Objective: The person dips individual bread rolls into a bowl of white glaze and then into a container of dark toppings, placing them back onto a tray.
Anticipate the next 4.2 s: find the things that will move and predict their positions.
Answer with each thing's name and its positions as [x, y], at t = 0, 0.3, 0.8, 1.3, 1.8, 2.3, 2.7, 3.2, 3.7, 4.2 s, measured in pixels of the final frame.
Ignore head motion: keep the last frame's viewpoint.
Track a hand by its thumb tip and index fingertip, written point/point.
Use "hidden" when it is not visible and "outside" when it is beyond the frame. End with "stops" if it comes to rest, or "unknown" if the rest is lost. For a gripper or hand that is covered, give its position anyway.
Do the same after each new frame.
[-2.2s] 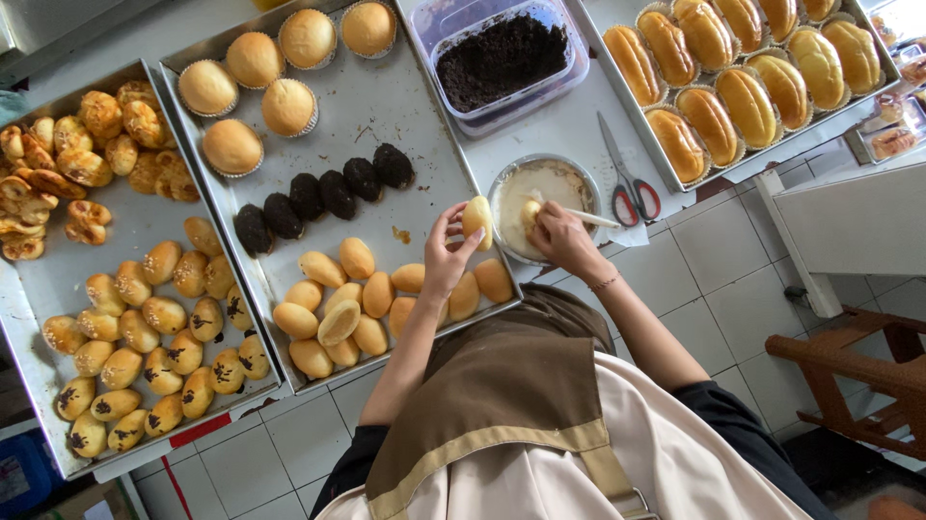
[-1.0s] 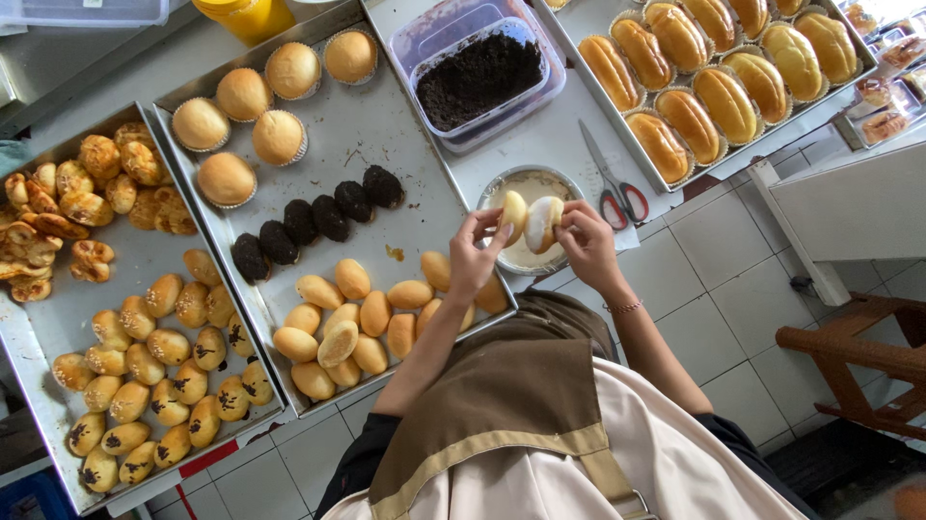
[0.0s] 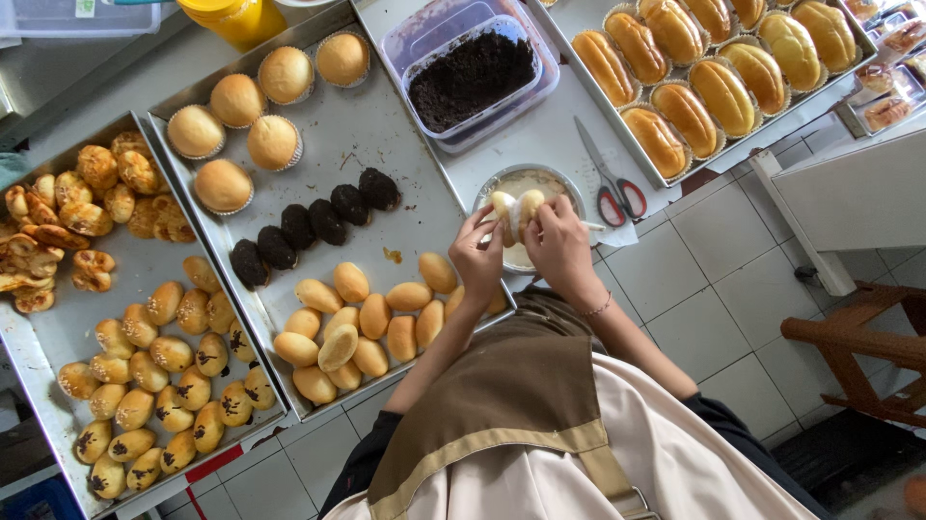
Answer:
small oval bread roll: [502, 215] [507, 214] [511, 217] [507, 205] [511, 213] [498, 228] [504, 191] [492, 180] [517, 198] [513, 206]
small oval bread roll: [530, 211] [531, 216] [538, 209] [533, 208] [542, 211] [559, 209] [540, 199] [541, 218] [552, 213] [564, 180]
left hand: [502, 223]/[502, 215] [503, 225]/[504, 218] [503, 222]/[505, 215] [500, 214]/[502, 208] [495, 210]/[500, 210] [484, 218]/[488, 218] [495, 191]/[498, 195] [481, 183]/[486, 187] [507, 202]/[506, 204] [500, 210]/[500, 212]
right hand: [533, 223]/[539, 223] [539, 226]/[542, 227] [544, 206]/[546, 208] [529, 228]/[536, 222] [558, 214]/[560, 219] [574, 208]/[573, 210] [552, 208]/[553, 201] [555, 224]/[552, 224] [574, 216]/[571, 220] [578, 191]/[574, 196]

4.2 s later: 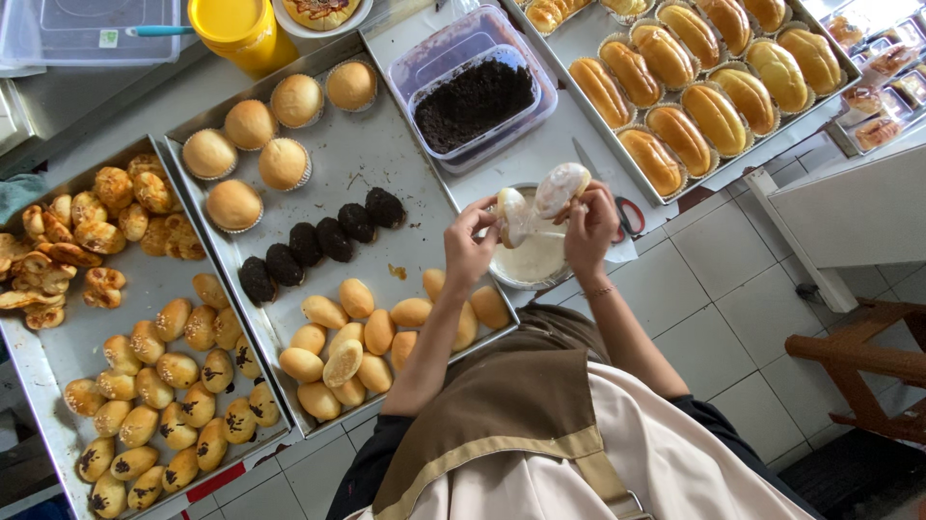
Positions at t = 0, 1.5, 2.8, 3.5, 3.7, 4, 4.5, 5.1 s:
small oval bread roll: [512, 217] [502, 200] [429, 117] [429, 127] stops
small oval bread roll: [561, 191] [551, 200] [473, 93] [476, 97] [472, 99] [466, 107] [467, 115] [461, 117]
left hand: [500, 220]/[500, 222] [493, 204]/[492, 213] [451, 126]/[426, 121] [473, 162]/[391, 92] [473, 164]/[393, 94] stops
right hand: [575, 201]/[571, 207] [568, 210]/[565, 215] [479, 106]/[486, 98] [478, 116]/[476, 114] [470, 116]/[471, 118] [471, 112]/[477, 114] [476, 125]/[471, 121] [479, 125]/[467, 119]

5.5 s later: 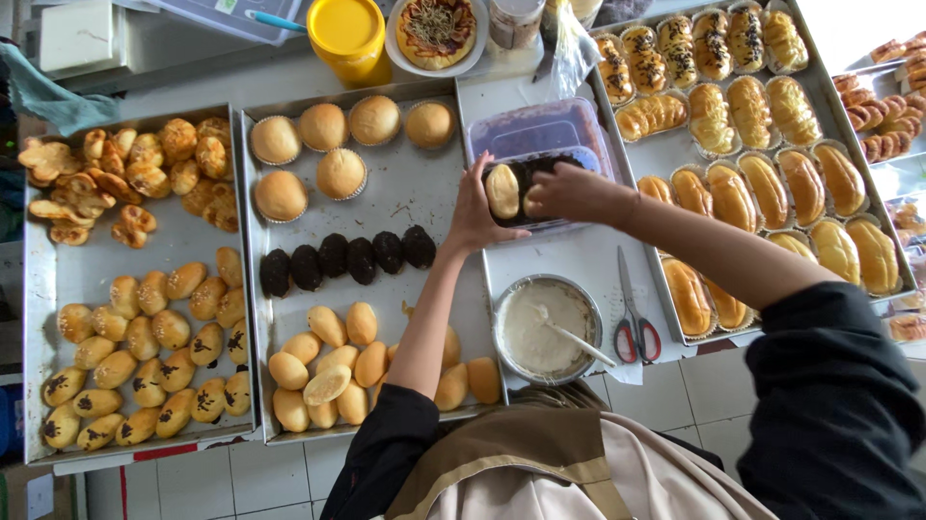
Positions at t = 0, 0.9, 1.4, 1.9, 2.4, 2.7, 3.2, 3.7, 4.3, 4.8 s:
small oval bread roll: [535, 199] [555, 169] [560, 177] [557, 174] [543, 177] [540, 177] [553, 181] [578, 165] [536, 205] [456, 240]
left hand: [529, 234]/[483, 153] [532, 235]/[485, 151] [531, 235]/[484, 151] [532, 234]/[484, 151] [529, 232]/[482, 150] [529, 232]/[483, 150] [531, 235]/[486, 151] [505, 245]/[443, 167] [415, 245]/[378, 213] [408, 258]/[395, 237]
right hand: [549, 206]/[538, 202] [558, 174]/[567, 177] [562, 175]/[571, 178] [556, 190]/[568, 189] [530, 192]/[538, 202] [547, 186]/[548, 192] [560, 184]/[561, 189] [582, 162]/[579, 177] [548, 218]/[537, 220] [472, 243]/[474, 240]

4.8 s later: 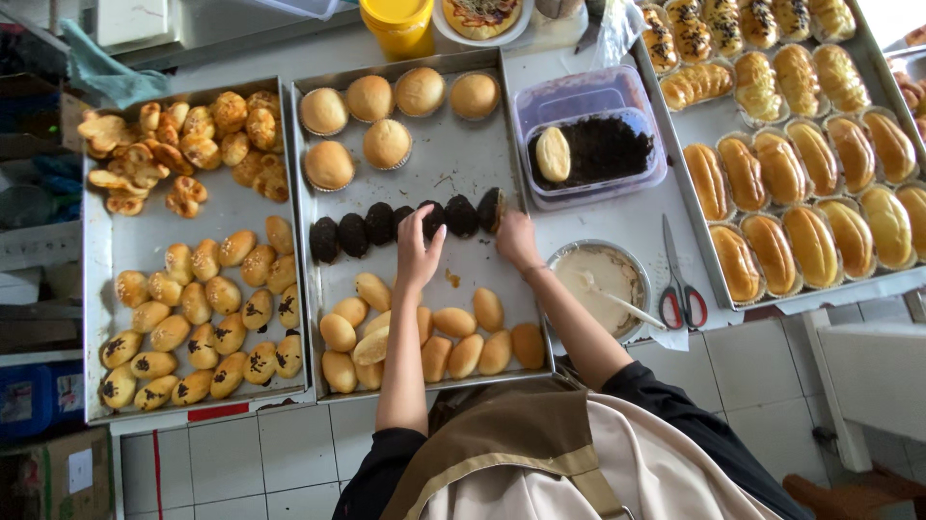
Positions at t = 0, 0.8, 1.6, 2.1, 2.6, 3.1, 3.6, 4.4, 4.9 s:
small oval bread roll: [553, 155] [545, 149] [568, 136] [567, 131] [563, 149] [558, 149] [561, 143] [573, 147] [579, 150]
clear plastic tub of dark crumbs: [592, 152] [592, 152] [582, 148] [576, 149] [577, 146] [569, 150] stops
left hand: [444, 227]/[431, 206] [538, 215]/[496, 140] [575, 190]/[515, 104] [576, 187]/[509, 103] [575, 190]/[511, 100] [566, 196]/[500, 110] [566, 198]/[505, 114] [564, 198]/[505, 119] [562, 198]/[499, 121]
right hand: [504, 218]/[506, 214] [545, 157]/[557, 156] [578, 173]/[567, 157] [574, 151]/[569, 141] [587, 170]/[560, 156] [560, 167]/[554, 160] [572, 146]/[569, 142] [581, 145]/[579, 146] [589, 162]/[586, 157]

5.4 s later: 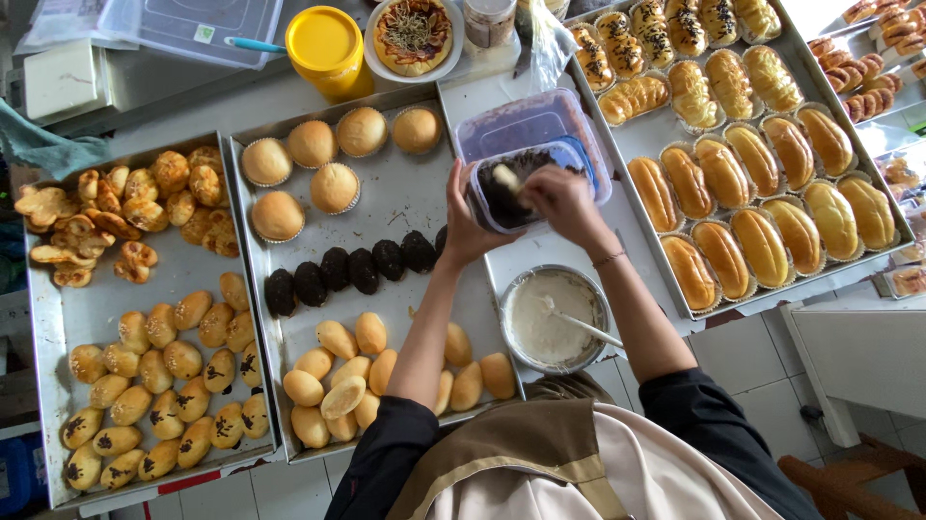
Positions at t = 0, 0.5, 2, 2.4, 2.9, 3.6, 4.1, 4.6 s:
small oval bread roll: [506, 185] [525, 188] [583, 147] [582, 153] [583, 155] [580, 153] stops
left hand: [523, 229]/[453, 162] [524, 233]/[454, 166] [505, 183]/[516, 181] [506, 185]/[512, 186] [505, 185]/[505, 186] [243, 437]/[237, 430] [216, 514]/outside [540, 208]/[505, 170]
right hand: [525, 191]/[525, 187] [545, 192]/[544, 190] [597, 151]/[598, 148] [598, 156]/[598, 154] [598, 156]/[598, 154] [595, 152]/[596, 149] [594, 151]/[595, 149] [595, 155]/[590, 156]

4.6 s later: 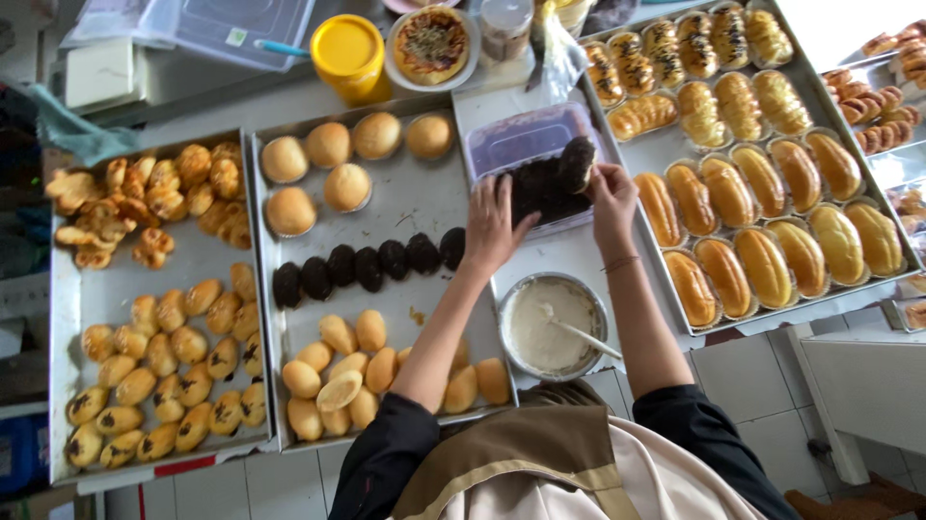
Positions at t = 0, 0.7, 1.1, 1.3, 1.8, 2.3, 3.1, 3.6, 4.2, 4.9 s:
small oval bread roll: [576, 165] [576, 164] [575, 163] [574, 161] [548, 177] [546, 175] [542, 177] [505, 186] [560, 155] [535, 163]
left hand: [537, 216]/[505, 178] [536, 198]/[519, 172] [535, 196]/[524, 166] [534, 202]/[534, 176] [516, 203]/[522, 178] [517, 210]/[491, 175] [471, 224]/[419, 173] [468, 221]/[424, 174] [478, 237]/[430, 184] [347, 265]/[313, 243]
right hand: [595, 168]/[590, 169] [593, 168]/[588, 170] [591, 168]/[587, 170] [590, 167]/[585, 169] [565, 176]/[567, 175] [559, 178]/[561, 176] [551, 179]/[558, 177] [516, 189]/[520, 182] [574, 158]/[572, 155] [550, 165]/[551, 164]

